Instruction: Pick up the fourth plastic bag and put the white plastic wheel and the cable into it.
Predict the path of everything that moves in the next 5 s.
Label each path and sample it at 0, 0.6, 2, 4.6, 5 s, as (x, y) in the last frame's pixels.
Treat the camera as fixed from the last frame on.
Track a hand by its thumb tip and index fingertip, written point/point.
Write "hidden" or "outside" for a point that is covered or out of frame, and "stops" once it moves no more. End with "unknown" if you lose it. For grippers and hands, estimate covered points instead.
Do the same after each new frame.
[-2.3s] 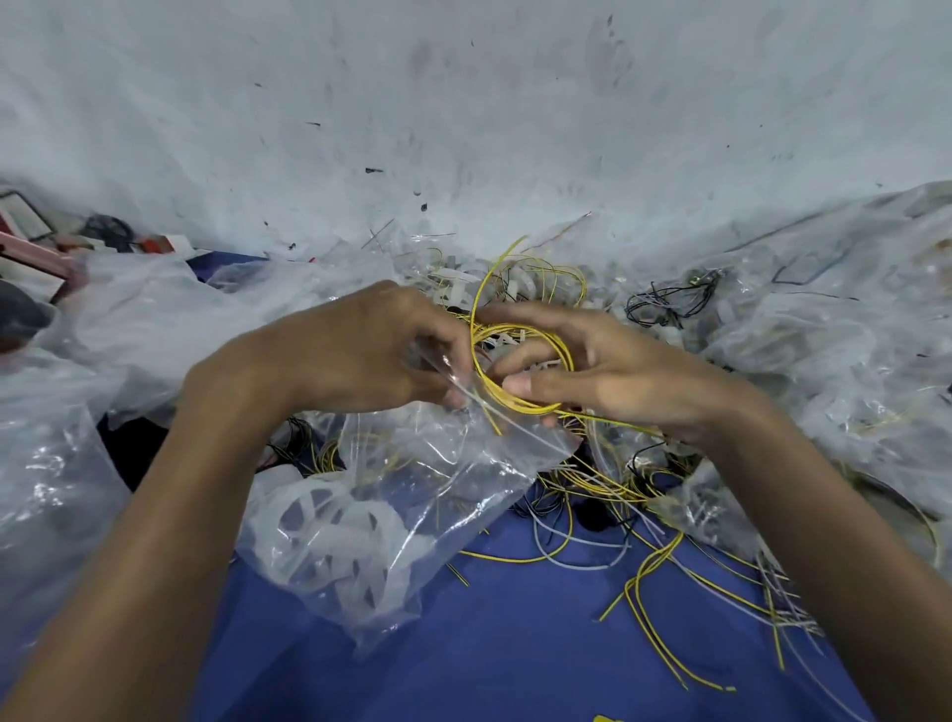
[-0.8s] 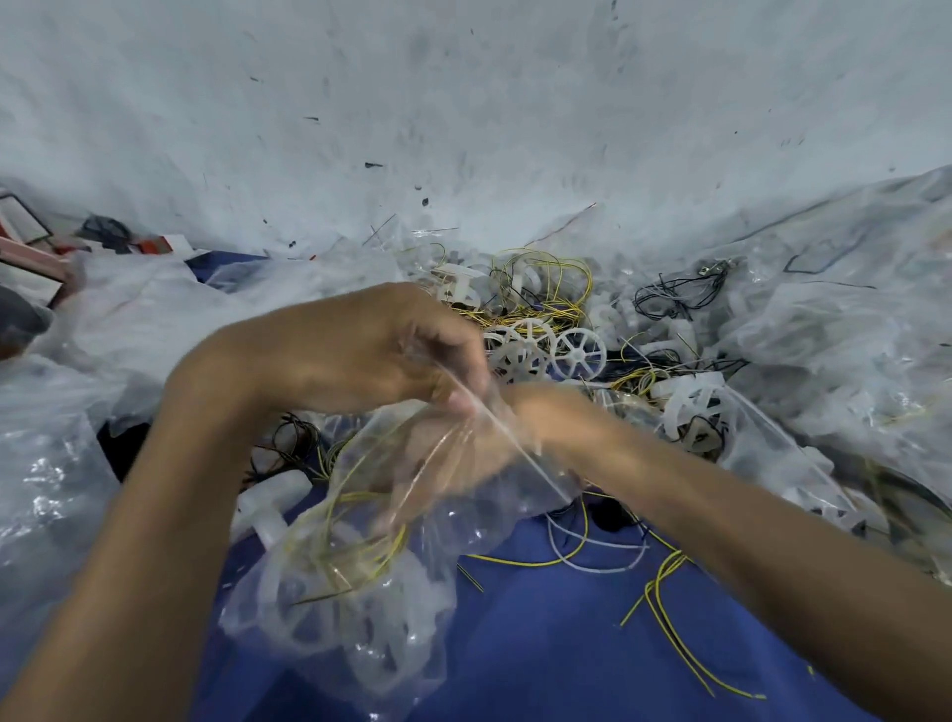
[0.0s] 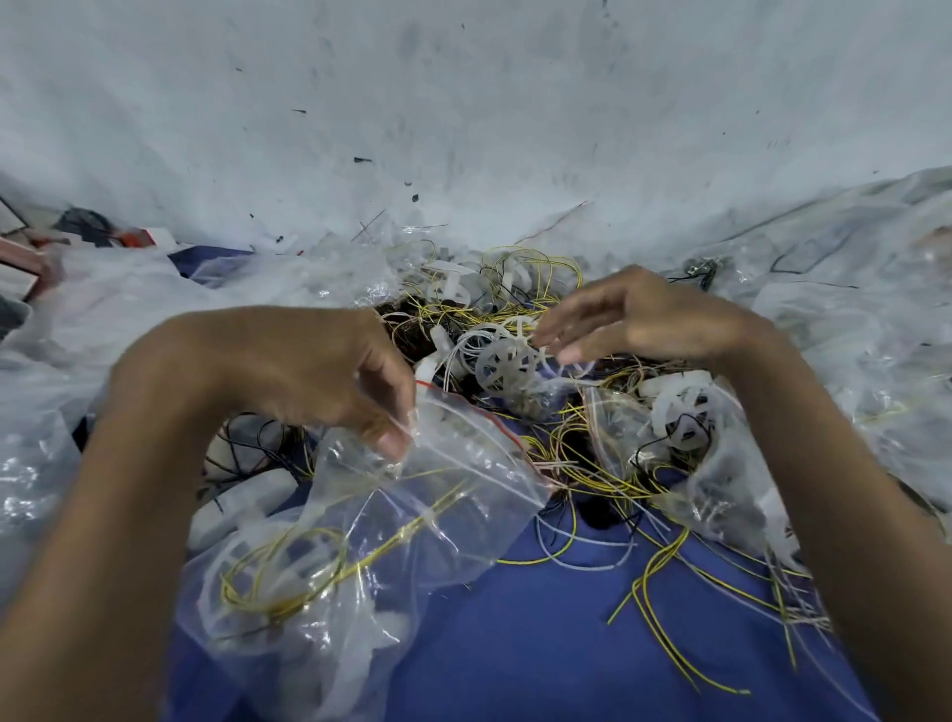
clear zip bag with white plastic wheels: (364, 551) (360, 542) (362, 541) (340, 588) (364, 554)
coiled yellow cable: (305, 566) (308, 551) (304, 554) (268, 640) (300, 604)
thin white cable: hidden hidden (553, 380) (366, 577) (357, 554)
left hand: (423, 466)/(423, 463) (418, 465)/(425, 459) (421, 463)/(421, 454) (428, 493)/(427, 485) (432, 457)/(417, 456)
right hand: (554, 364)/(530, 339) (619, 372)/(637, 368) (555, 365)/(545, 364) (423, 526)/(425, 528) (611, 330)/(599, 326)

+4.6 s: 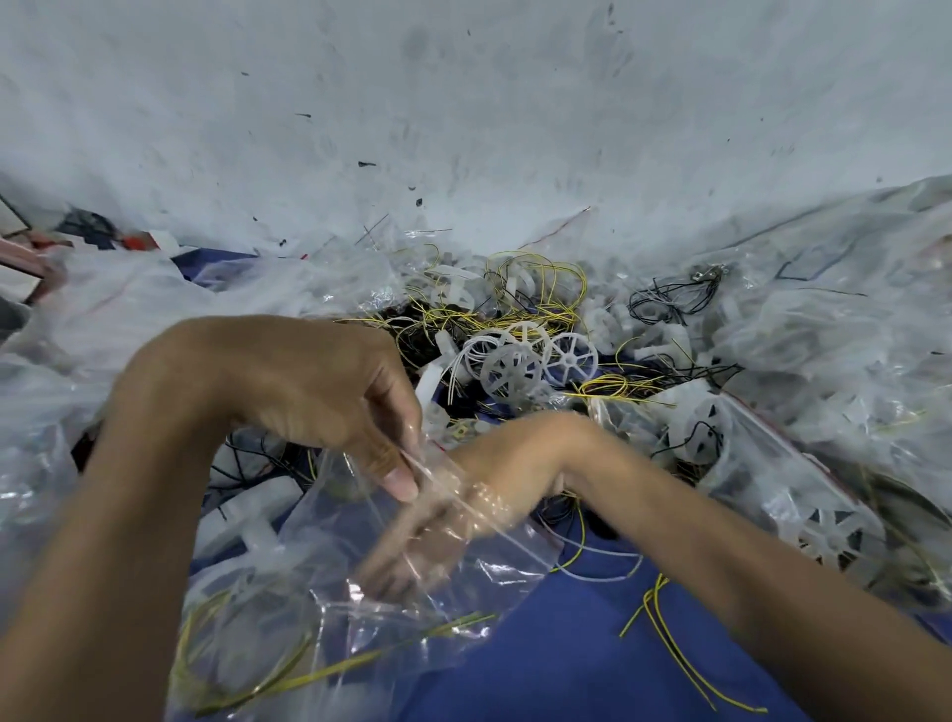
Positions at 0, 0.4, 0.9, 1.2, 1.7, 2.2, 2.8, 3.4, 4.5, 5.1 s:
clear zip bag with white plastic wheels: (350, 603) (372, 565) (385, 573) (380, 572) (384, 570) (387, 571) (395, 566) (381, 565) (382, 581) (385, 576)
coiled yellow cable: (275, 658) (306, 618) (316, 616) (314, 615) (317, 617) (321, 616) (325, 614) (315, 624) stops
thin white cable: (372, 588) (365, 565) (370, 564) (372, 565) (376, 567) (372, 564) (381, 565) (373, 565) hidden hidden
coiled black cable: hidden hidden (630, 358) (614, 301) (548, 279) (545, 315) (574, 297) (538, 301) (419, 577) (353, 574)
left hand: (440, 503)/(438, 495) (442, 466)/(426, 465) (457, 467)/(436, 465) (456, 468)/(440, 466) (468, 467)/(449, 468) (467, 467)/(451, 467) (474, 469)/(457, 471) (465, 466)/(462, 462) (523, 430)/(519, 434) (523, 427)/(511, 429)
right hand: (430, 536)/(432, 537) (617, 336)/(606, 332) (642, 364)/(636, 362) (632, 291)/(622, 296) (566, 252)/(578, 252) (567, 293)/(565, 311) (605, 267)/(573, 273) (566, 295)/(551, 275) (449, 521)/(447, 516) (461, 504)/(445, 486)

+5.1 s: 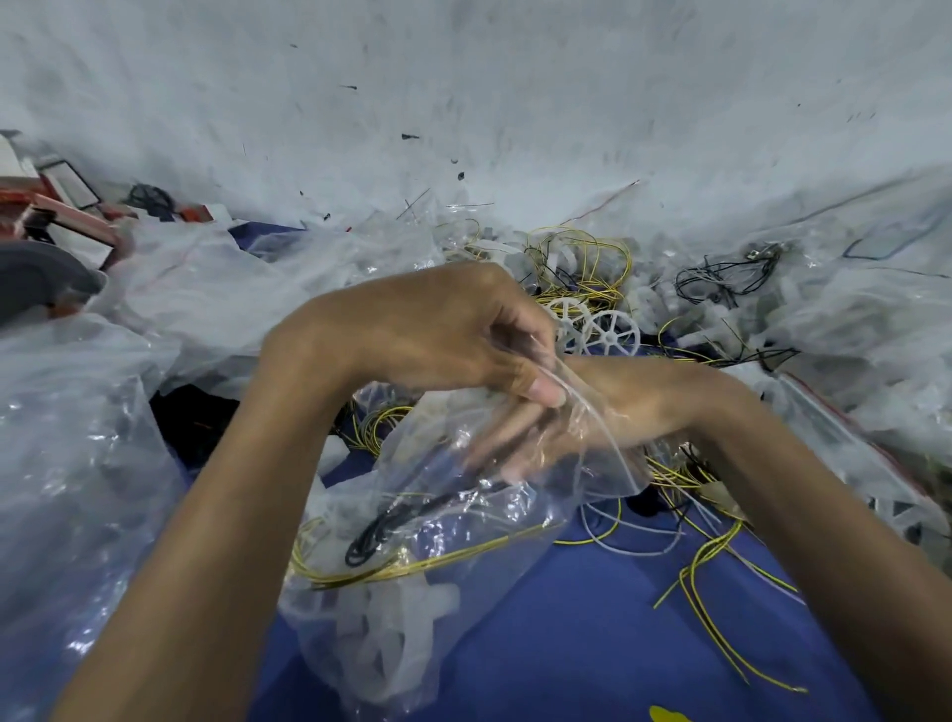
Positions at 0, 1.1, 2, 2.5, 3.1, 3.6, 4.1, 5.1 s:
clear zip bag with white plastic wheels: (431, 529) (468, 422) (556, 301) (529, 322) (457, 405) (453, 414) (494, 410) (516, 409)
coiled yellow cable: (364, 566) (447, 396) (526, 360) (499, 365) (441, 422) (435, 413) (486, 421) (501, 424)
coiled black cable: (402, 524) (447, 417) (511, 353) (499, 380) hidden hidden hidden (501, 428)
small round black part: (647, 500) (647, 500) (647, 500) (647, 500) hidden hidden (633, 307) (575, 311)
left hand: (569, 394)/(556, 397) (588, 248)/(590, 259) (454, 226)/(475, 244) (450, 187)/(433, 196) (449, 291)/(399, 257) (419, 292)/(439, 301) (519, 352)/(536, 301) (504, 287)/(566, 249)
right hand: (502, 468)/(487, 451) (472, 374)/(457, 389) (635, 250)/(585, 315) (629, 259)/(587, 283) (635, 504)/(659, 497) (633, 468)/(658, 470) (638, 320)/(629, 316) (557, 323)/(570, 308)

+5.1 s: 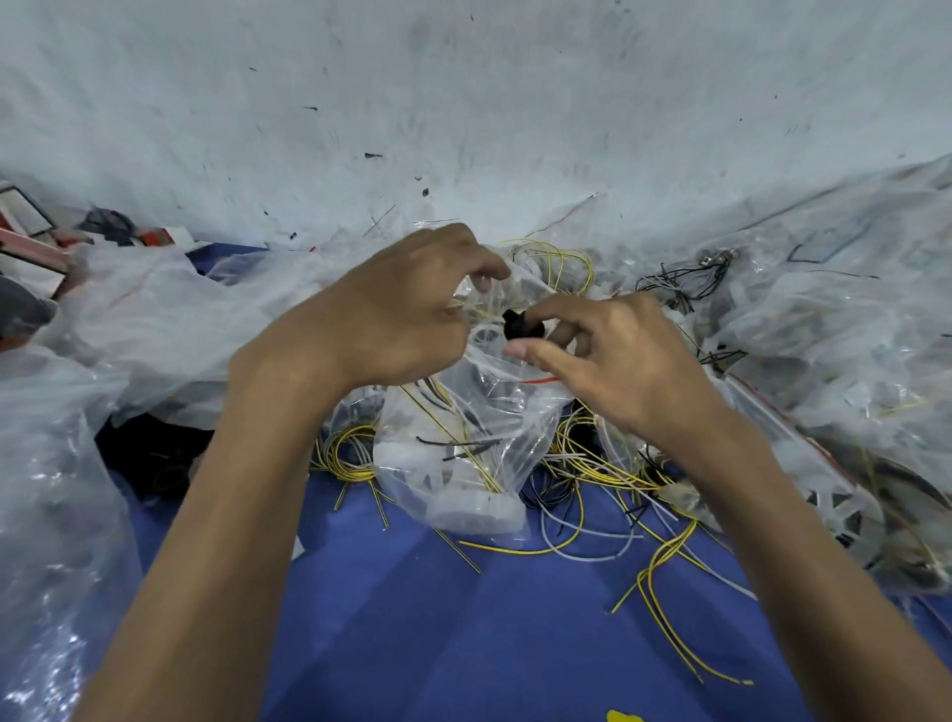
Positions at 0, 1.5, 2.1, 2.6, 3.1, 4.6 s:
clear zip bag with white plastic wheels: (469, 424) (464, 488) (453, 480) (425, 494) (406, 466) (409, 441)
coiled yellow cable: (454, 439) (449, 488) (430, 491) (425, 497) (398, 473) (393, 474)
coiled black cable: (454, 444) (434, 477) (430, 483) (408, 492) (384, 469) (383, 474)
small zip bag of metal parts: (545, 394) (545, 394) (545, 394) (545, 394) (543, 387) (596, 331)
left hand: (450, 306)/(509, 267) (488, 357)/(517, 342) (449, 386)/(437, 390) (418, 388)/(447, 395) (336, 344)/(390, 367) (338, 308)/(372, 318)
right hand: (502, 338)/(517, 323) (534, 440)/(519, 446) (491, 455)/(455, 395) (551, 373)/(543, 355) (549, 385)/(545, 387) (581, 369)/(563, 345)

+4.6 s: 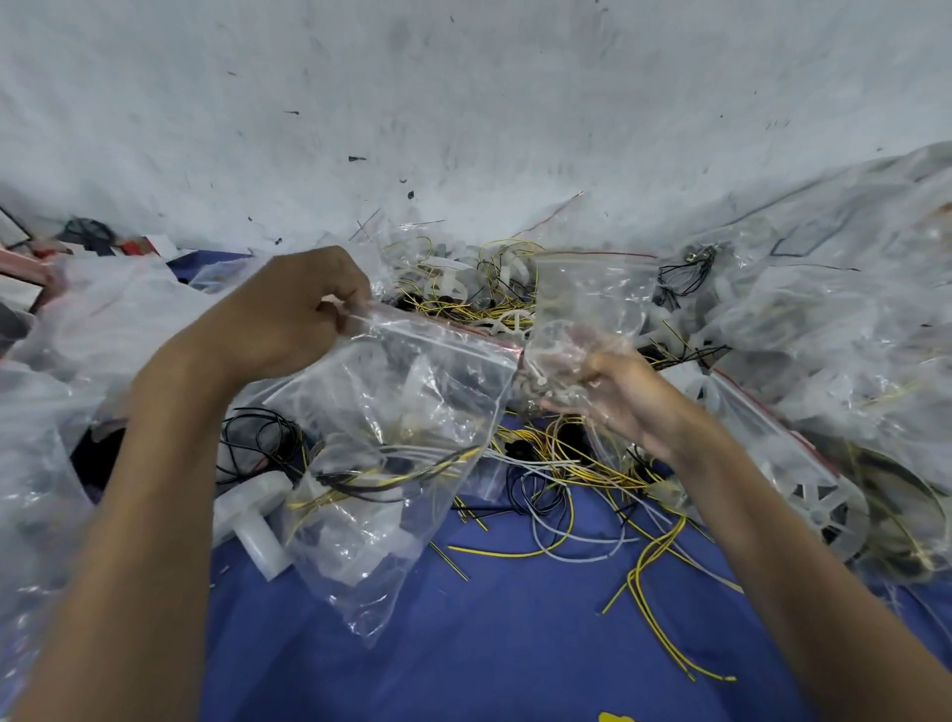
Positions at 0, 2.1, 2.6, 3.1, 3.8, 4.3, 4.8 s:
clear zip bag with white plastic wheels: (394, 447) (431, 436) (371, 404) (424, 432) (451, 480) (454, 483) (481, 432)
coiled yellow cable: (379, 481) hidden hidden (379, 490) (414, 481) (416, 487) (436, 479)
coiled black cable: (369, 481) hidden hidden (372, 478) (414, 481) (416, 487) (440, 464)
small zip bag of metal parts: (580, 330) (565, 332) (544, 337) (578, 392) (644, 300) (585, 363) (518, 379)
right hand: (567, 369)/(549, 345) (479, 358)/(468, 390) (471, 402)/(484, 365) (561, 300)/(515, 345) (543, 280)/(518, 331) (501, 406)/(513, 432) (534, 402)/(543, 404)

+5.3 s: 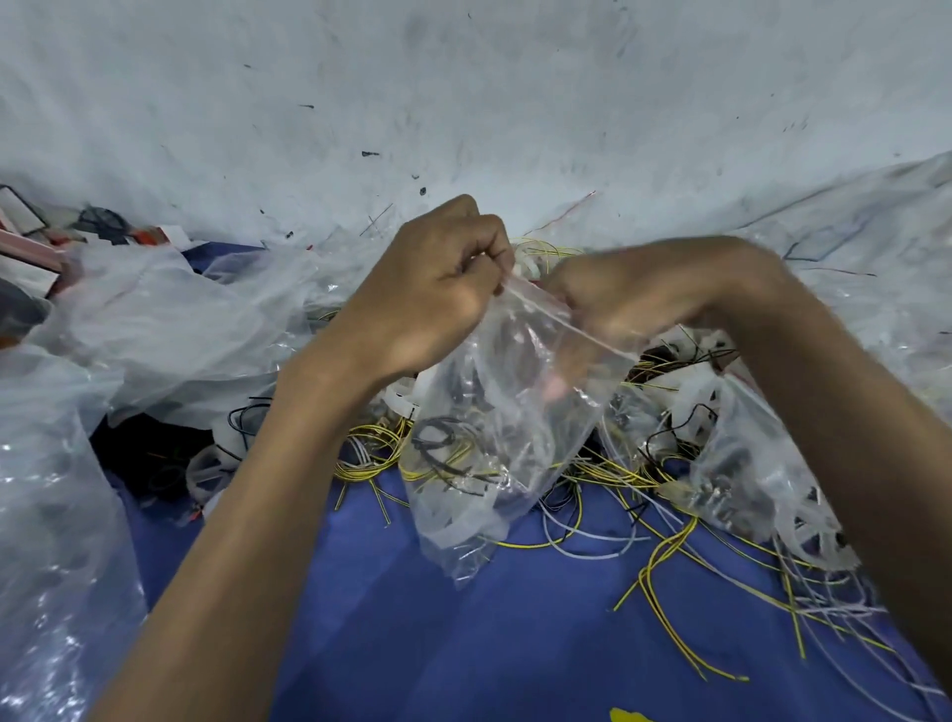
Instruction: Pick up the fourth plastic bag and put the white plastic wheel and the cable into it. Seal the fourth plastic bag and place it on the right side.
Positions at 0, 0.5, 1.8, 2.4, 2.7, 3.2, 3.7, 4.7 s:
clear zip bag with white plastic wheels: (498, 417) (492, 425) (509, 363) (517, 438) (525, 417) (523, 354) (519, 386) (529, 406)
coiled yellow cable: (446, 469) (455, 477) hidden hidden hidden (577, 414) (580, 446) (588, 463)
coiled black cable: (449, 450) (448, 469) hidden hidden hidden hidden (473, 477) (476, 479)
small zip bag of metal parts: (513, 402) (507, 417) hidden hidden hidden (515, 372) (508, 400) (528, 424)
left hand: (487, 263)/(514, 287) (477, 263)/(496, 270) (413, 324)/(419, 317) (422, 471)/(424, 467) (397, 395)/(413, 409) (456, 262)/(455, 261) (450, 257)/(454, 257) (534, 296)/(516, 298)
right hand: (537, 406)/(526, 379) (494, 257)/(470, 380) (606, 341)/(615, 339) (641, 479)/(642, 475) (650, 394)/(654, 405) (601, 295)/(609, 285) (604, 286)/(601, 282) (550, 305)/(548, 297)

